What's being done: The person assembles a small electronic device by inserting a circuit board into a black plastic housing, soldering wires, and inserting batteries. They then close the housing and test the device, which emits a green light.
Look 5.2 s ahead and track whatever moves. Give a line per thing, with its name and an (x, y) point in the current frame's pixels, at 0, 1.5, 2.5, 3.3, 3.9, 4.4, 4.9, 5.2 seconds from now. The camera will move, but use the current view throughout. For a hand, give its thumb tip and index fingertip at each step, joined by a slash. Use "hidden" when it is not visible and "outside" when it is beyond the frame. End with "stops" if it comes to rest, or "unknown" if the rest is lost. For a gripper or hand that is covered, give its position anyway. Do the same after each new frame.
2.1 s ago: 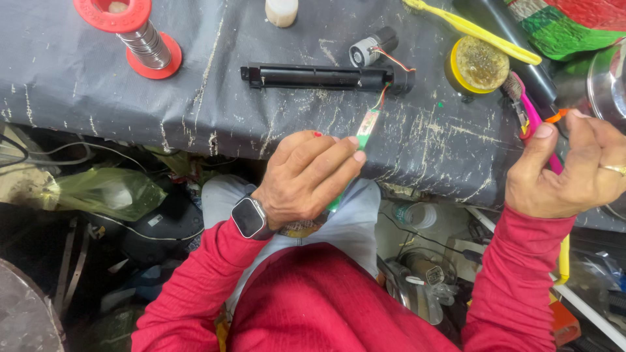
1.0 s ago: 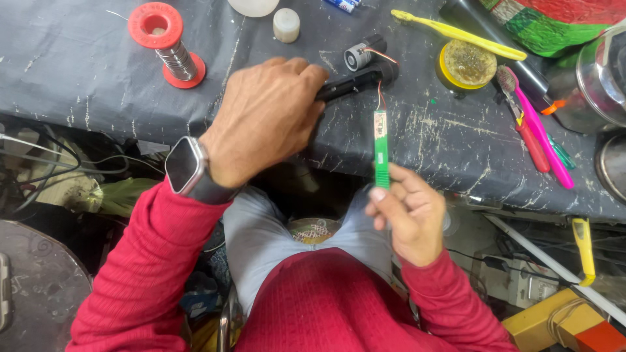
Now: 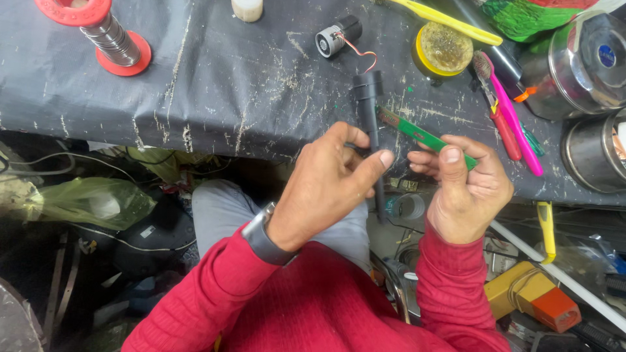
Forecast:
black plastic tubular housing: (374, 145) (370, 140) (367, 145) (358, 143) (317, 116) (295, 94) (312, 98) (309, 98)
long green circuit board: (426, 138) (408, 148) (383, 157) (369, 170) (309, 143) (301, 102) (311, 90) (307, 88)
left hand: (385, 158)/(363, 149) (383, 146)/(366, 143) (372, 145)/(366, 133) (374, 165)/(363, 130) (324, 140)/(318, 118) (292, 114)/(289, 98) (312, 103)/(295, 85) (304, 103)/(290, 100)
right hand: (451, 147)/(448, 139) (421, 174)/(426, 162) (383, 223)/(395, 176) (378, 224)/(386, 182) (357, 102)/(344, 93) (329, 94)/(321, 74) (325, 91)/(316, 73) (322, 91)/(314, 71)

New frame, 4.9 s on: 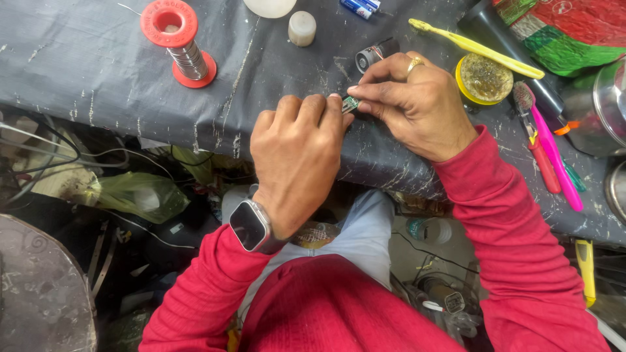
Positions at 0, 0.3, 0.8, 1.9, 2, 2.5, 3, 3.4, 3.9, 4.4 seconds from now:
black plastic tubular housing: (347, 112) (344, 112) (317, 127) (315, 127) (314, 128) (313, 120) (307, 108) (301, 107) stops
long green circuit board: (348, 105) (345, 103) (306, 120) (306, 125) (305, 125) (300, 114) (292, 101) (288, 99) (282, 102) (282, 100)
left hand: (349, 116)/(336, 98) (341, 115)/(328, 112) (292, 148)/(273, 102) (271, 165)/(258, 150) (272, 164)/(255, 149) (260, 143)/(247, 129) (249, 123)/(243, 109) (241, 119)/(236, 108) (246, 129)/(229, 111) (261, 119)/(246, 101)
right hand: (360, 107)/(354, 90) (357, 107)/(353, 89) (360, 103)/(355, 87) (366, 102)/(362, 91) (368, 101)/(362, 91) (361, 97)/(356, 84) (350, 93)/(346, 71) (345, 92)/(340, 70) (341, 93)/(337, 72) (341, 93)/(339, 77)

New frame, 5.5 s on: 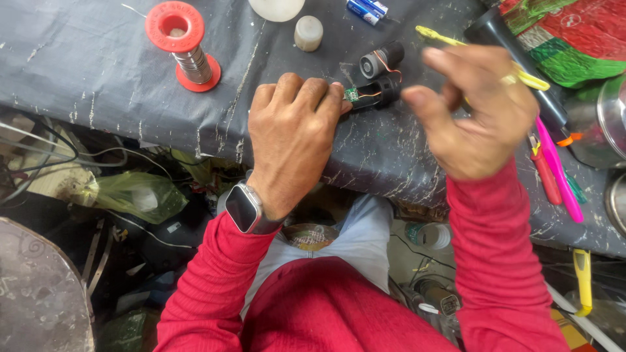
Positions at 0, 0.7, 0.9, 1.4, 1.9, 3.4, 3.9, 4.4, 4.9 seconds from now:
black plastic tubular housing: (370, 96) (394, 91) (387, 91) (388, 94) (390, 89) (392, 87) (377, 98) (371, 97) (372, 103)
long green circuit board: (350, 95) (372, 92) (364, 92) (366, 97) (369, 92) (371, 90) (359, 101) stops
yellow soldering iron: (583, 274) (603, 269) outside outside (624, 92) (622, 83) outside (512, 94) (494, 93)
left hand: (348, 105)/(338, 86) (368, 102)/(360, 85) (357, 106)/(354, 82) (362, 108)/(358, 85) (364, 102)/(359, 80) (366, 102)/(359, 78) (353, 110)/(345, 91) (344, 113)/(343, 92) (344, 107)/(340, 94)
right hand: (412, 95)/(437, 61) outside/(605, 271) outside outside outside outside outside (551, 69)/(563, 63) (515, 78)/(549, 72)

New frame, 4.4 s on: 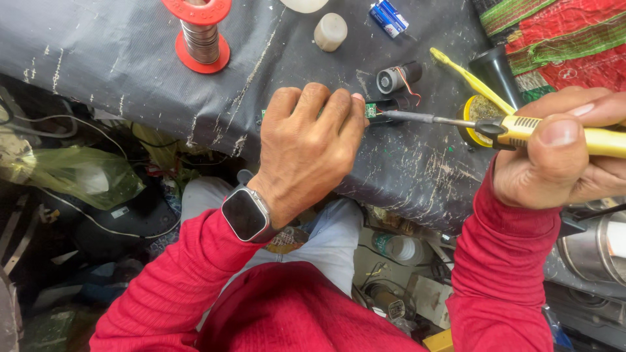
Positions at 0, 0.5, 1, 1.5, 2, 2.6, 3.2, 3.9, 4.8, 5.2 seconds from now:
black plastic tubular housing: (384, 109) (385, 115) (382, 109) (383, 106) (387, 111) (388, 110) (390, 110) (393, 106) (354, 141) (360, 148)
long green circuit board: (370, 110) (370, 110) (367, 109) (366, 106) (370, 107) (371, 105) (373, 106) (374, 105) (330, 131) (341, 144)
yellow soldering iron: (518, 130) (502, 126) (482, 163) (493, 152) (513, 102) (499, 85) (495, 80) (535, 72) (485, 254) (475, 166)
left hand: (353, 119)/(356, 97) (354, 113)/(353, 99) (351, 121)/(350, 94) (351, 115)/(349, 94) (353, 117)/(355, 94) (352, 117)/(356, 91) (349, 120)/(346, 115) (347, 118)/(351, 116) (296, 146)/(282, 89) (346, 177)/(300, 93)
right hand: (563, 114)/(568, 110) (529, 116)/(555, 116) (491, 172)/(541, 148) (514, 154)/(556, 137) (562, 75)/(564, 87) (532, 56)/(537, 75) (525, 52)/(523, 77) (577, 53)/(557, 80) (482, 296)/(522, 261) (431, 184)/(491, 175)

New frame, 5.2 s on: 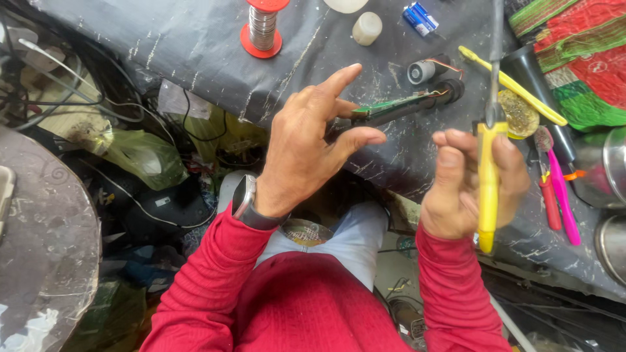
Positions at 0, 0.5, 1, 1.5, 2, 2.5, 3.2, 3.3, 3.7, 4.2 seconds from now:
black plastic tubular housing: (396, 110) (404, 105) (412, 91) (430, 83) (393, 120) (376, 133) (382, 124) (381, 124) stops
long green circuit board: (381, 107) (401, 93) (419, 79) (435, 71) (395, 109) (374, 125) (382, 120) (382, 121) (376, 120) (376, 121)
yellow soldering iron: (491, 137) (492, 71) (499, 62) (516, 54) (459, 103) (409, 121) (476, 180) (473, 178) stops
left hand: (382, 139)/(355, 62) (420, 123)/(385, 59) (422, 106)/(400, 63) (421, 100)/(415, 53) (372, 142)/(366, 112) (352, 152)/(353, 131) (342, 144)/(349, 131) (340, 142)/(345, 130) (336, 143)/(343, 130) (335, 146)/(342, 131)
right hand: (452, 153)/(505, 145) (434, 90)/(505, 63) (445, 81)/(514, 57) (456, 78)/(540, 51) (404, 121)/(469, 101) (375, 139)/(408, 117) (481, 190)/(490, 174) (476, 184)/(486, 168) stops

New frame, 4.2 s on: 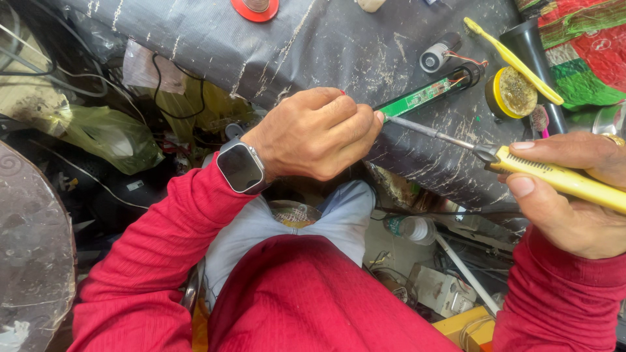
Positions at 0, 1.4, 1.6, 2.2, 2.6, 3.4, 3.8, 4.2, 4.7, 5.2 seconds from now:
black plastic tubular housing: (411, 105) (410, 103) (411, 103) (412, 101) (413, 101) (419, 104) (416, 103) (417, 106) (428, 92) (419, 78)
long green circuit board: (411, 101) (410, 99) (412, 99) (412, 98) (414, 97) (417, 99) (415, 99) (414, 102) (423, 90) (406, 71)
yellow soldering iron: (511, 160) (508, 143) (506, 138) (500, 131) (495, 130) (492, 130) (491, 140) (527, 135) (557, 178) (563, 184)
left hand: (358, 130)/(370, 113) (362, 130)/(374, 114) (364, 131)/(370, 112) (362, 130)/(371, 116) (362, 127)/(371, 114) (365, 123)/(374, 115) (366, 126)/(377, 117) (370, 126)/(377, 121) (383, 112)/(388, 102) (348, 80)/(362, 57)
right hand: (518, 170)/(528, 150) (525, 151)/(523, 135) (532, 141)/(510, 132) (523, 138)/(501, 133) (522, 135)/(500, 133) (522, 133)/(492, 133) (517, 144)/(485, 145) (557, 146)/(529, 144) (581, 188)/(566, 180) (579, 194)/(568, 187)

